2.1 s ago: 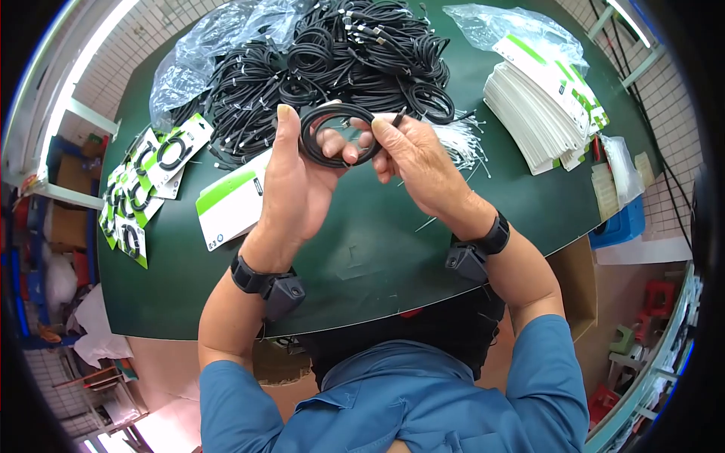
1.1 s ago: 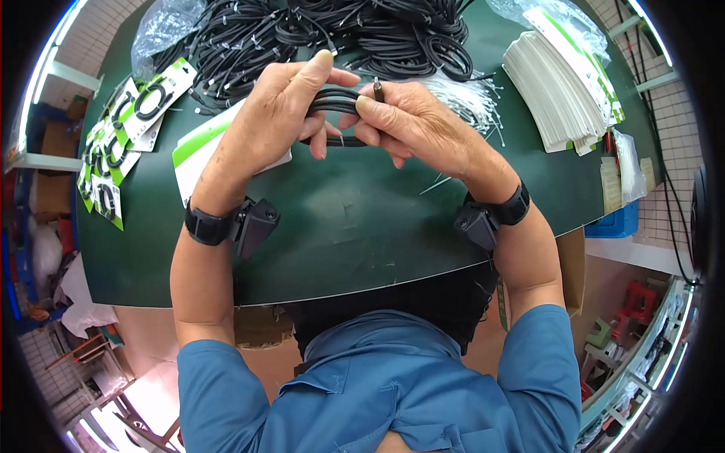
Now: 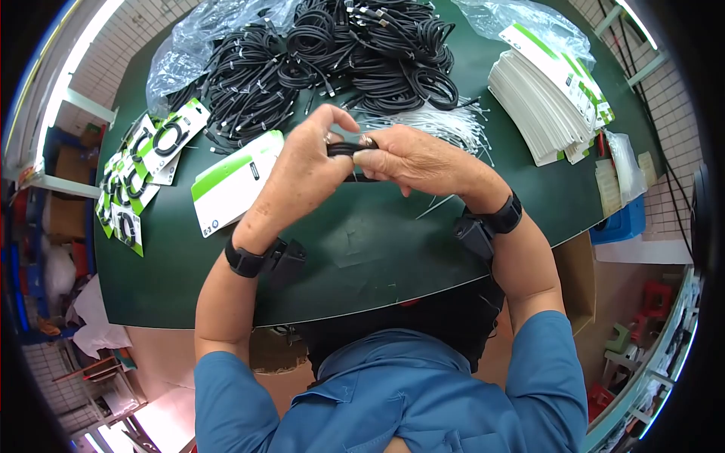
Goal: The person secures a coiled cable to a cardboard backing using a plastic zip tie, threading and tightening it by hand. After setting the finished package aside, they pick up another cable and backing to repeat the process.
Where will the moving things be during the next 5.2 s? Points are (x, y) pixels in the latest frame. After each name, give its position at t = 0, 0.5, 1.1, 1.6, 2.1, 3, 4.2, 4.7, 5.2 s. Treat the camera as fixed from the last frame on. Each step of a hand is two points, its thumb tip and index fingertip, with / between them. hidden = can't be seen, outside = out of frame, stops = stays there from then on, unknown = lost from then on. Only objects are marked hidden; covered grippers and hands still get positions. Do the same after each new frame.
coiled black cable: (355, 159) (381, 115) (369, 133) (357, 126) (367, 139) (338, 152) (354, 111) (349, 111) (365, 84)
green and white backing card: (236, 182) (236, 182) (236, 182) (236, 182) (236, 182) (236, 182) (266, 171) (251, 168) (301, 150)
left hand: (353, 158)/(353, 128) (383, 153)/(370, 70) (391, 160)/(379, 94) (371, 157)/(368, 136) (370, 174)/(368, 161) (332, 190)/(333, 179) (259, 210)/(260, 136) (262, 206)/(253, 138) (287, 165)/(293, 149)
right hand: (355, 158)/(376, 175) (382, 90)/(387, 127) (366, 122)/(368, 98) (373, 118)/(359, 99) (372, 179)/(366, 143) (356, 185)/(351, 159) (377, 111)/(365, 101) (369, 120)/(360, 111) (381, 110)/(377, 94)

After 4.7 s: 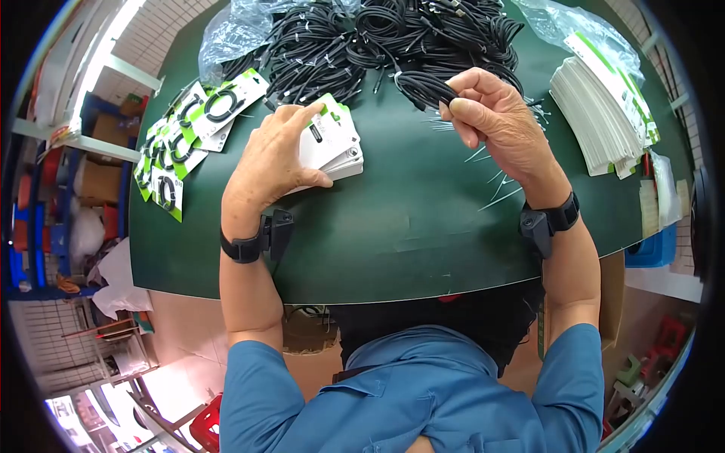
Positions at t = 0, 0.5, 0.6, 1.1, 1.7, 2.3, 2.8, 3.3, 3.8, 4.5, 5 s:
coiled black cable: (433, 91) (452, 66) (465, 61) (455, 76) (457, 68) (484, 61) (487, 80) (492, 84) (467, 64) (430, 93) (422, 106)
green and white backing card: (317, 138) (379, 123) (427, 142) (444, 123) (429, 124) (425, 111) (438, 105) (429, 91) (413, 99) (418, 107) (417, 119)
left hand: (324, 179)/(321, 108) (366, 135)/(374, 119) (408, 145)/(411, 143) (437, 129)/(436, 125) (443, 134)/(434, 100) (417, 114)/(429, 112) (416, 115)/(374, 80) (395, 113)/(385, 92) (402, 114)/(416, 127) (411, 130)/(431, 133) (423, 127)/(431, 126)
right hand: (453, 102)/(442, 93) (465, 94)/(463, 78) (477, 89)/(472, 72) (451, 103)/(451, 86) (449, 95)/(454, 77) (470, 102)/(481, 82) (476, 122)/(473, 108) (472, 129)/(471, 119) (456, 112)/(465, 89) (438, 138)/(435, 110) (431, 152)/(426, 130)

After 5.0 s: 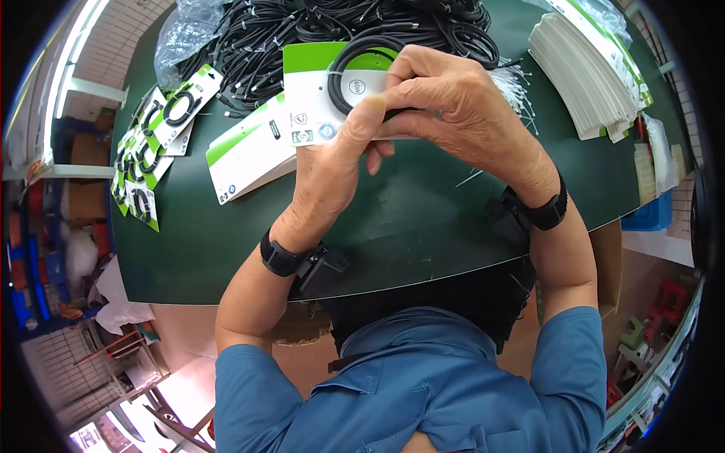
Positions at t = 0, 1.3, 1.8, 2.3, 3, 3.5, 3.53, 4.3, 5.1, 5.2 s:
coiled black cable: (372, 78) (364, 100) (322, 74) (286, 64) (296, 65) (304, 66) (304, 66) (343, 90) (478, 192) (482, 196)
green and white backing card: (368, 93) (363, 117) (336, 91) (309, 75) (320, 76) (330, 74) (331, 73) (357, 91) (430, 180) (432, 181)
left hand: (373, 102)/(386, 99) (353, 103)/(353, 95) (310, 82)/(314, 77) (273, 73)/(273, 67) (285, 72)/(289, 69) (294, 72)/(291, 64) (294, 72)/(290, 62) (326, 87)/(311, 73) (408, 188)/(434, 147) (406, 187)/(435, 152)
right hand: (388, 129)/(379, 104) (390, 142)/(371, 122) (426, 78)/(420, 56) (462, 90)/(465, 82) (461, 94)/(463, 90) (466, 81)/(464, 81) (466, 81)/(465, 81) (470, 71)/(464, 68) (467, 34)/(449, 26) (461, 47)/(441, 39)

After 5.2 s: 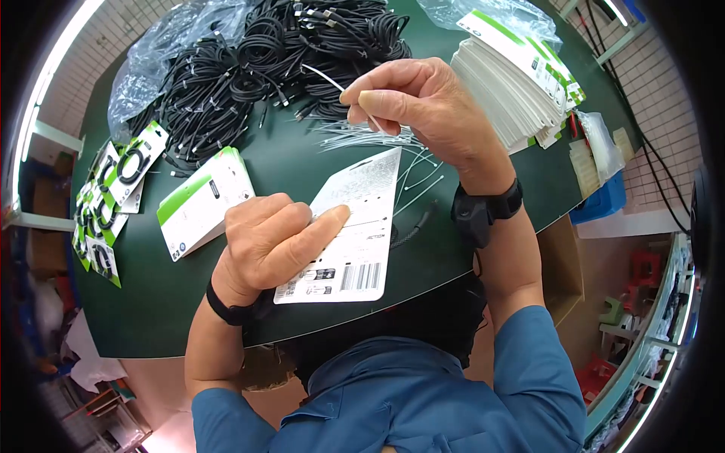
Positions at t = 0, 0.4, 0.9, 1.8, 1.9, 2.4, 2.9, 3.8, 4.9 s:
coiled black cable: (394, 234) hidden hidden hidden hidden hidden hidden (284, 151) (255, 140)
green and white backing card: (347, 229) (343, 225) (343, 227) (355, 259) (355, 259) (354, 258) (350, 255) (264, 140) (250, 130)
white zip tie: (343, 91) (357, 136) (343, 128) (336, 185) (336, 185) (325, 195) (331, 199) (279, 212) (277, 215)
left hand: (327, 236)/(343, 205) (322, 227)/(338, 203) (324, 229)/(342, 207) (330, 254)/(358, 237) (330, 254)/(360, 239) (330, 255)/(356, 236) (329, 253)/(350, 231) (268, 164)/(248, 138) (241, 152)/(219, 135)
right hand: (361, 103)/(345, 98) (345, 123)/(328, 117) (340, 115)/(335, 122) (337, 179)/(333, 161) (337, 180)/(333, 162) (329, 195)/(323, 182) (334, 207)/(336, 196) (398, 71)/(403, 51) (292, 210)/(270, 208)

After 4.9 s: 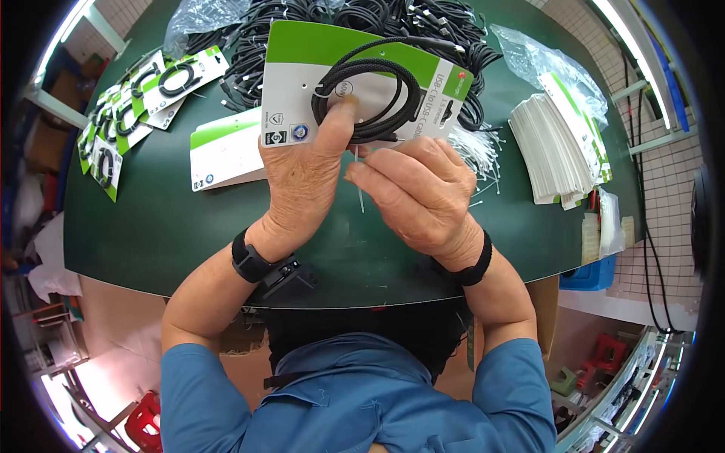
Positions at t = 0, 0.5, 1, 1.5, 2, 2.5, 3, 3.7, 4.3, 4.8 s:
coiled black cable: (366, 100) (372, 105) (370, 103) (366, 103) (369, 105) (392, 123) (392, 119) (386, 115) stops
green and white backing card: (365, 88) (370, 94) (370, 95) (368, 95) (371, 99) (388, 117) (383, 110) (372, 104) stops
white zip tie: (358, 179) (351, 189) (348, 195) (350, 197) (343, 196) (403, 131) (393, 127) (385, 164) (380, 162) (378, 163)
left hand: (349, 105)/(328, 79) (362, 106)/(347, 88) (362, 104)/(344, 85) (358, 110)/(342, 90) (360, 116)/(350, 91) (386, 131)/(379, 119) (381, 127)/(375, 116) (375, 120)/(365, 106) stops
right hand: (370, 180)/(361, 169) (367, 201)/(357, 179) (361, 209)/(357, 191) (363, 213)/(359, 196) (348, 200)/(357, 187) (391, 137)/(410, 127) (387, 139)/(390, 130) (384, 173)/(379, 166) (386, 172)/(384, 164) (384, 167)/(380, 164)

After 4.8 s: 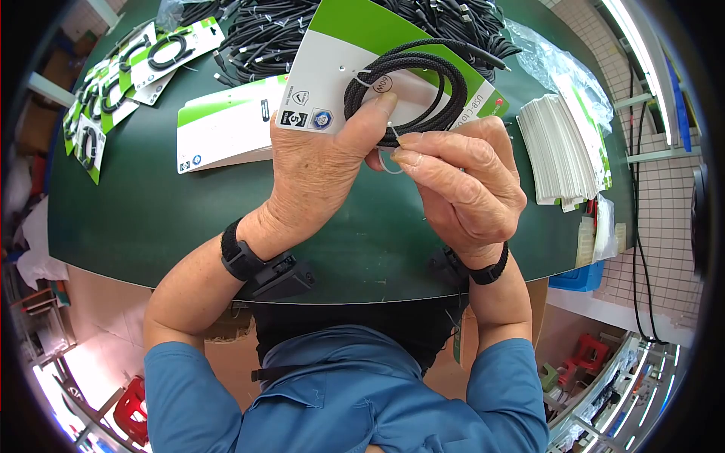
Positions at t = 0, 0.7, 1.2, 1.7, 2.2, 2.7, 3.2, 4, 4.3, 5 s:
coiled black cable: (404, 97) (409, 101) (404, 104) (394, 101) (404, 148) (417, 157) (411, 169) (375, 81) (397, 77) (380, 126)
green and white backing card: (387, 82) (395, 84) (403, 90) (404, 93) (414, 139) (428, 148) (424, 157) (400, 81) (411, 92) (401, 140)
white zip tie: (397, 154) (397, 153) (393, 151) (380, 144) (377, 177) (405, 178) (438, 124) (403, 118) (390, 117) (383, 164)
left hand: (393, 106)/(386, 90) (396, 118)/(395, 107) (391, 107)/(383, 95) (383, 97)/(372, 77) (393, 142)/(379, 104) (411, 156)/(398, 105) (410, 173)/(412, 143) (379, 96)/(366, 64) (358, 70)/(334, 39) (373, 93)/(354, 77)
right hand: (400, 158)/(402, 156) (405, 143)/(411, 133) (404, 152)/(406, 140) (553, 92)/(552, 85) (438, 184)/(429, 142) (438, 134)/(411, 119) (444, 108)/(440, 115) (489, 81)/(474, 62) (471, 92)/(468, 69) (448, 109)/(435, 92)

